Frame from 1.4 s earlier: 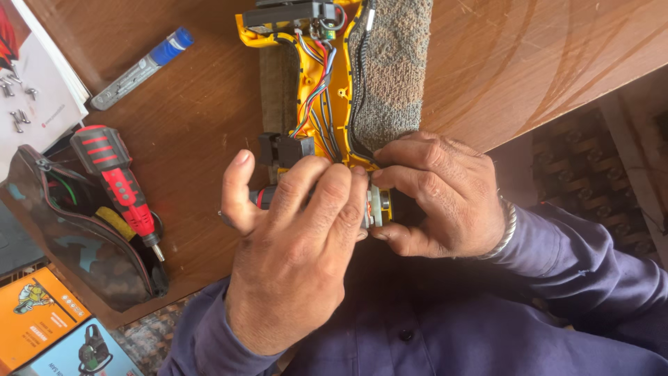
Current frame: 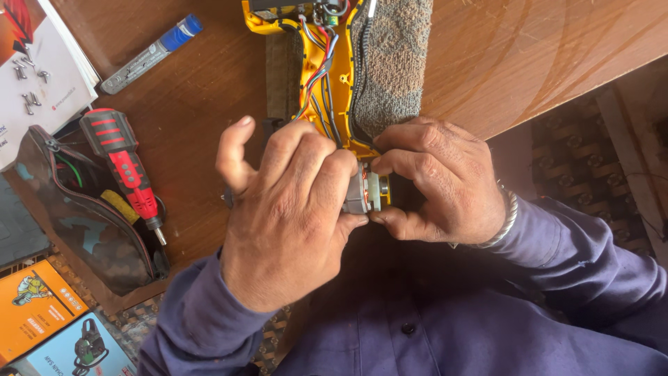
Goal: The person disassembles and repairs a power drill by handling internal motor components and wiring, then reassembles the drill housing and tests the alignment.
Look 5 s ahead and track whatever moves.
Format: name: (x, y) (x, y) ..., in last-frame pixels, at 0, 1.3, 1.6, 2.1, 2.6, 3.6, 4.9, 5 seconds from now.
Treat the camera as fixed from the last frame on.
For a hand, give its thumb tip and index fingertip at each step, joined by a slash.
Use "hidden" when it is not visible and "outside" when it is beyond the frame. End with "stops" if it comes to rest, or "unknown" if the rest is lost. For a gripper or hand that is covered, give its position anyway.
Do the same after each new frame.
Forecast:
left hand: (368, 210)/(350, 168) (357, 202)/(348, 164) (350, 192)/(345, 166) (354, 201)/(353, 170) (353, 198)/(350, 167) (353, 188)/(350, 165) (352, 204)/(340, 185) (353, 203)/(336, 186)
right hand: (369, 207)/(381, 161) (369, 217)/(377, 153) (370, 217)/(376, 155) (368, 214)/(378, 154) (362, 219)/(373, 159) (357, 217)/(367, 158) (365, 204)/(372, 172) (365, 203)/(373, 173)

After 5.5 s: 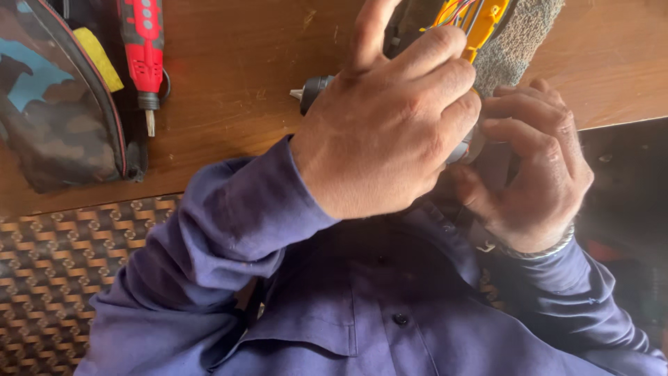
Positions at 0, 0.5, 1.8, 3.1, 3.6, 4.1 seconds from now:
yellow cordless drill body with motor and wiring: (454, 37) (447, 33) (505, 32) (494, 35) (483, 48) (510, 101)
left hand: (433, 124)/(442, 110) (444, 128)/(438, 117) (444, 153)/(459, 114) (467, 134)/(477, 97) (449, 135)/(482, 95) (386, 176)/(328, 73)
right hand: (441, 166)/(493, 118) (459, 151)/(485, 103) (464, 158)/(501, 108) (468, 163)/(496, 103) unknown

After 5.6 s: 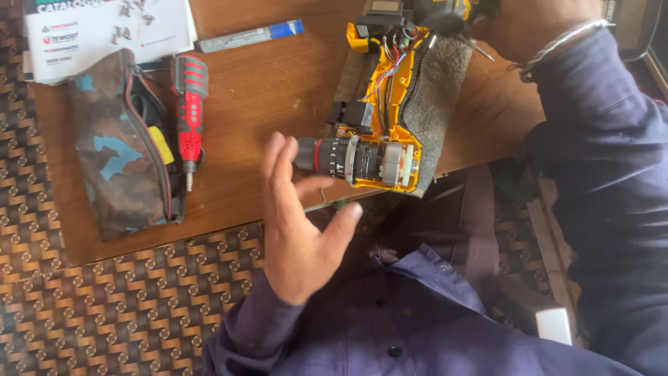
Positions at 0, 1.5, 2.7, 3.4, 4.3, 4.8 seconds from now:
yellow cordless drill body with motor and wiring: (382, 115) (307, 120) (285, 148) (279, 144) (276, 148) (268, 150)
left hand: (354, 207)/(290, 141) (293, 223)/(292, 155) (318, 208)/(265, 170) stops

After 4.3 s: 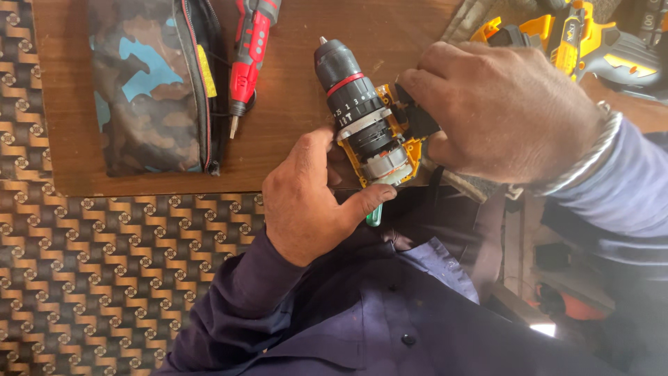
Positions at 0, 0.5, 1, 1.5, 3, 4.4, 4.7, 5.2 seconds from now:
yellow cordless drill body with motor and wiring: (412, 117) (413, 116) (414, 115) (412, 116) (420, 113) (430, 119) stops
left hand: (395, 195)/(336, 127) (393, 196)/(335, 129) (392, 195)/(333, 127) (391, 195)/(330, 126) (403, 126)/(398, 102) (409, 117)/(405, 110) (404, 110)/(400, 116) (407, 123)/(405, 97)
right hand: (440, 140)/(424, 89) (435, 144)/(399, 82) (431, 149)/(401, 81) (432, 148)/(401, 77) (426, 149)/(394, 73) (436, 151)/(405, 72) (436, 148)/(415, 81) (429, 145)/(414, 67)

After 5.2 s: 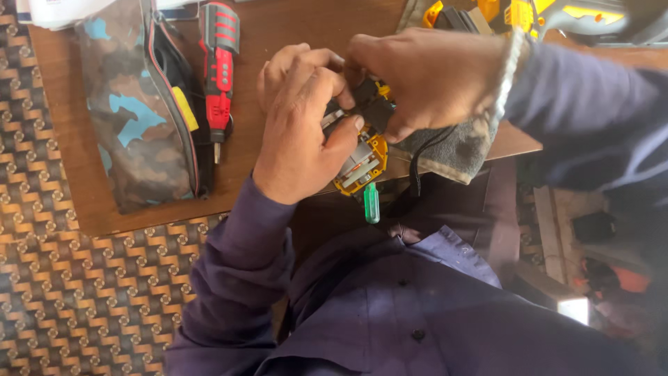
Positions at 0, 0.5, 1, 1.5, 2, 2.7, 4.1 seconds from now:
left hand: (356, 123)/(343, 100) (367, 126)/(361, 115) (368, 127)/(363, 115) (366, 124)/(359, 112) (364, 123)/(356, 109) (362, 123)/(347, 76) (359, 121)/(357, 108)
right hand: (384, 137)/(351, 70) (387, 144)/(342, 89) (384, 140)/(353, 97) (387, 143)/(352, 79) (412, 132)/(388, 96) (399, 132)/(347, 58) (466, 78)/(455, 13)

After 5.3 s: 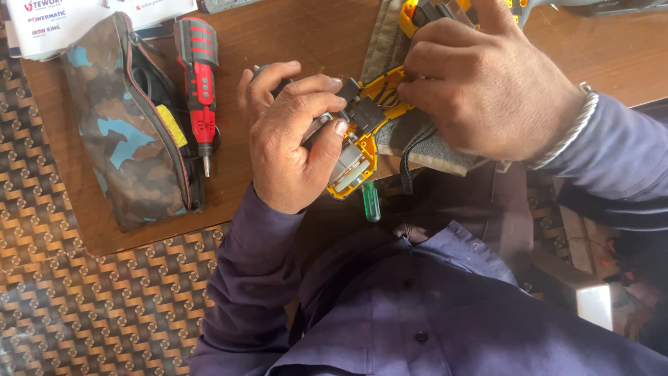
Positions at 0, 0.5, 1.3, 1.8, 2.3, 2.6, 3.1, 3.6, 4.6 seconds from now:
yellow cordless drill body with motor and wiring: (368, 113) (368, 114) (360, 109) (299, 127) (299, 127) (290, 125) (291, 125) (322, 119) (349, 117)
yellow and black drill housing half: (574, 4) (574, 4) outside (358, 116) (343, 109) (344, 110) (341, 114) (339, 107) (350, 110)
left hand: (338, 121)/(339, 108) (335, 122)/(333, 103) (275, 139)/(277, 78) (219, 167)/(223, 98) (202, 170)/(219, 101) (202, 169)/(220, 99) (203, 165)/(226, 97) (232, 130)/(241, 95) (262, 142)/(264, 99)
right hand: (428, 113)/(406, 92) (438, 97)/(421, 85) (521, 32)/outside (398, 99)/(360, 65) (399, 110)/(354, 76) (402, 103)/(358, 76) (400, 102)/(356, 82) (401, 84)/(354, 73) (404, 96)/(367, 79)

